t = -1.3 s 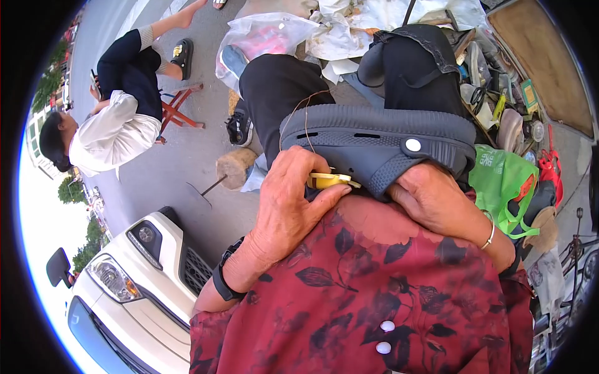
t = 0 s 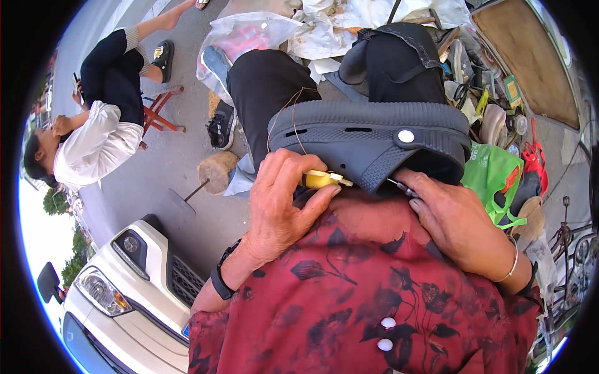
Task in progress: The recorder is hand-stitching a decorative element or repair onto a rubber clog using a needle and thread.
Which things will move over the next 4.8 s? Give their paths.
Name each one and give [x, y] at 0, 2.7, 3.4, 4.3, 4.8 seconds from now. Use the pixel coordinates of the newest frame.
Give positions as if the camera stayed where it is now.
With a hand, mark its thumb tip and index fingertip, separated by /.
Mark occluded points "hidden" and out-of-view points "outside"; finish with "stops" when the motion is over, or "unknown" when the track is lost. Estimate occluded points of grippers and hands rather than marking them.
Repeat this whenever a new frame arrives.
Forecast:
dark gray rubber clog with bee charm: [369, 143] [327, 165] [350, 126] [358, 133] [355, 133]
metal stitching awl: [405, 189] [490, 96] [439, 87] [434, 92] [427, 86]
brown thread: [294, 117] hidden [422, 129] [426, 151] [425, 151]
left hand: [336, 188]/[324, 169] [310, 158]/[354, 132] [303, 185]/[310, 169] [355, 149]/[363, 125] [347, 149]/[355, 123]
right hand: [419, 206]/[405, 176] [484, 74]/[472, 62] [435, 73]/[416, 70] [437, 94]/[418, 81] [431, 93]/[416, 83]

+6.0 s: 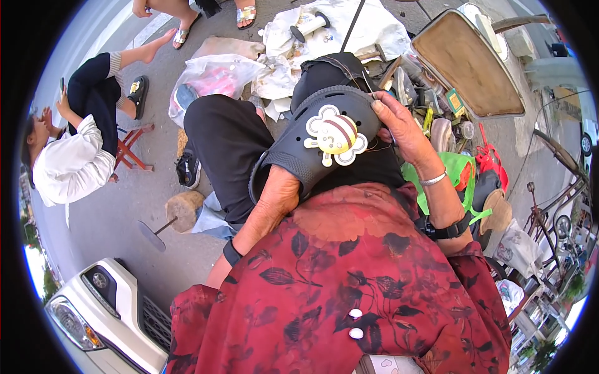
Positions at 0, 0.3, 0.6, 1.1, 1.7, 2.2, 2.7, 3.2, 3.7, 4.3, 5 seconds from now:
dark gray rubber clog with bee charm: [316, 145] [315, 147] [313, 145] [317, 143] [311, 143] [312, 144] [309, 143] [305, 144] [317, 103] [326, 88] [343, 94]
metal stitching awl: [377, 100] [379, 103] [377, 99] [374, 88] [372, 89] [370, 84] [365, 86] [370, 89] [398, 55] [417, 60] hidden
brown thread: [376, 149] [375, 147] [297, 185] [269, 168] [288, 159] [370, 151] [272, 175] [261, 185] [238, 141] [207, 114] [208, 135]
left hand: [312, 147]/[314, 125] [301, 159]/[303, 139] [288, 189]/[295, 183] [248, 177]/[255, 172] [286, 172]/[283, 152] [282, 168]/[285, 164] [251, 188]/[262, 190] [185, 229]/[207, 225] [190, 196]/[186, 183] [104, 184]/[106, 153] [104, 208]/[104, 192]
right hand: [378, 102]/[368, 103] [371, 110]/[368, 99] [372, 108]/[371, 97] [375, 91]/[375, 89] [374, 81]/[372, 91] [358, 97]/[364, 82] [351, 96]/[358, 87] [360, 96]/[362, 88] [380, 65]/[389, 48] [404, 62]/[411, 48] [425, 64]/[413, 62]

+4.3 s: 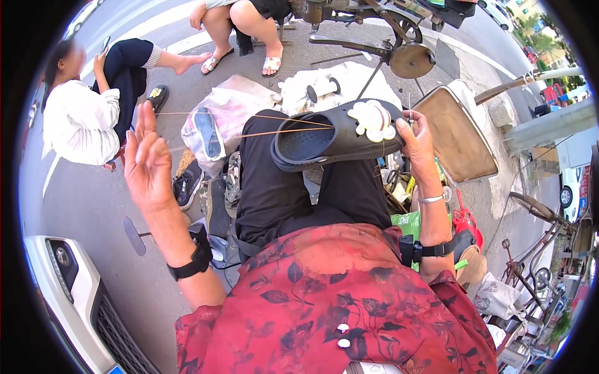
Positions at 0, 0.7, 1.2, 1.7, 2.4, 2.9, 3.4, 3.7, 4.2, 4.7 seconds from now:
dark gray rubber clog with bee charm: [339, 136] [348, 146] [414, 152] [343, 164] [313, 170] [314, 159] [310, 155] [306, 151] [317, 152] [294, 181]
metal stitching awl: [411, 122] hidden hidden hidden [379, 154] [382, 134] [362, 159] [351, 151] [324, 178] [369, 200]
brown thread: [245, 126] [243, 142] [264, 141] [292, 141] [253, 187] [359, 175] [347, 152] [332, 148] [316, 198] [318, 220]
left hand: [128, 142]/[144, 116] [117, 164]/[125, 148] unknown
right hand: [402, 121]/[407, 113] [416, 125]/[406, 125] [445, 149]/[426, 139] [419, 140]/[406, 136] [370, 160]/[371, 148] [366, 157]/[379, 133] [357, 165]/[365, 154] [342, 162]/[345, 157] [326, 188]/[327, 178] [375, 206]/[363, 191]

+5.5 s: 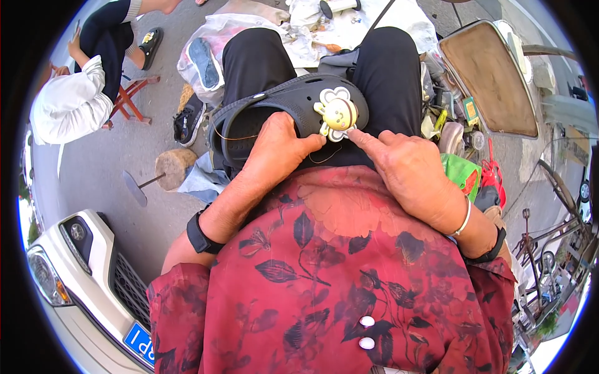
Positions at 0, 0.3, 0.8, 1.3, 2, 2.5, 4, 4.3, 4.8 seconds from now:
dark gray rubber clog with bee charm: [293, 110] [293, 111] [290, 110] [287, 110] [312, 118] [309, 116] [312, 107] [314, 82] [308, 85]
metal stitching awl: [350, 136] [343, 133] hidden hidden [390, 145] [381, 146] [398, 118] [402, 98] [404, 100]
brown thread: [321, 161] [323, 160] [321, 160] [319, 159] [335, 156] [332, 153] [341, 137] [347, 115] [343, 105]
left hand: [323, 139]/[319, 126] [320, 142]/[315, 130] [315, 143]/[311, 132] [314, 140]/[311, 126] [342, 148]/[345, 123] [341, 146]/[344, 119] [338, 106]/[318, 91] [321, 101]/[313, 77] [335, 129]/[330, 115]
right hand: [383, 157]/[362, 134] [374, 161]/[359, 131] [362, 159]/[355, 136] [359, 152]/[352, 135] [404, 154]/[383, 143] [392, 155]/[377, 140] [404, 123]/[393, 116] [408, 102]/[396, 98] [409, 101]/[397, 97]

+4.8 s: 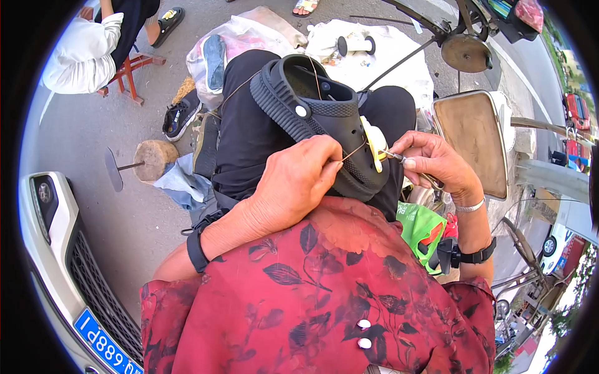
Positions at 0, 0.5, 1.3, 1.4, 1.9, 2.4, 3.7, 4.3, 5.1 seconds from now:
metal stitching awl: [402, 159] [396, 162] [394, 163] [392, 162] [384, 167] [377, 177] [381, 187] stops
brown thread: [353, 152] [355, 157] [359, 150] [359, 150] [309, 138] [303, 142] [309, 92] [309, 93] [306, 83]
left hand: [340, 171]/[340, 158] [342, 157]/[345, 164] [354, 153]/[359, 142] [357, 156]/[360, 142] [356, 164]/[366, 143] [347, 172]/[358, 154] [350, 168]/[353, 151] [350, 167]/[351, 152] [357, 179]/[374, 150]
right hand: [408, 161]/[397, 154] [402, 167]/[391, 158] [400, 168]/[389, 157] [399, 168]/[389, 157] [389, 181]/[378, 154] [386, 190]/[371, 160] [383, 198]/[368, 173] [390, 194]/[370, 172] [395, 206]/[390, 176]

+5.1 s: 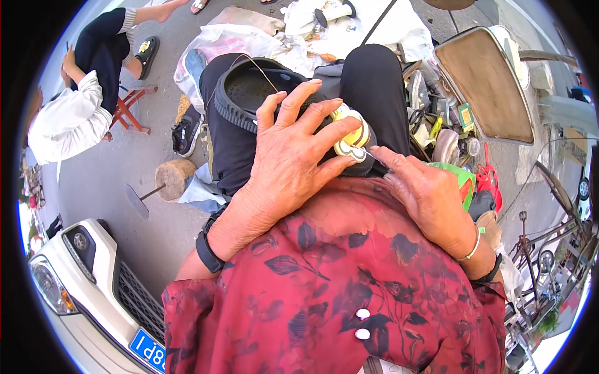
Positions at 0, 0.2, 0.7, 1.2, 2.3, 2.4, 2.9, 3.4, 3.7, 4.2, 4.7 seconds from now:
dark gray rubber clog with bee charm: [295, 114] [292, 112] [291, 111] [292, 109] [287, 115] [287, 114] [297, 123] [284, 142] stops
metal stitching awl: [377, 158] [418, 170] [418, 161] [419, 151] [397, 175] [467, 205] [424, 156] [364, 140] [357, 155] [366, 150] [363, 148]
brown thread: [265, 77] [375, 146] [380, 137] [384, 144] [367, 156] [400, 162] [364, 174] [221, 166] [234, 157] [232, 161] [233, 162]
left hand: [348, 158]/[356, 124] [342, 157]/[350, 122] [352, 155]/[360, 122] [363, 124]/[364, 117] [342, 144]/[354, 126] [336, 141]/[348, 124] [294, 126]/[276, 114] [299, 168]/[300, 155] [313, 169]/[317, 143] [303, 162]/[313, 148] [312, 163]/[316, 140]
right hand: [397, 178]/[382, 147] [424, 182]/[414, 154] [428, 175]/[422, 153] [423, 165]/[418, 142] [407, 193]/[386, 172] [487, 213]/[472, 204] [405, 172]/[408, 151] [350, 161]/[361, 137] [349, 167]/[356, 151] [357, 161]/[366, 156] [353, 159]/[360, 147]

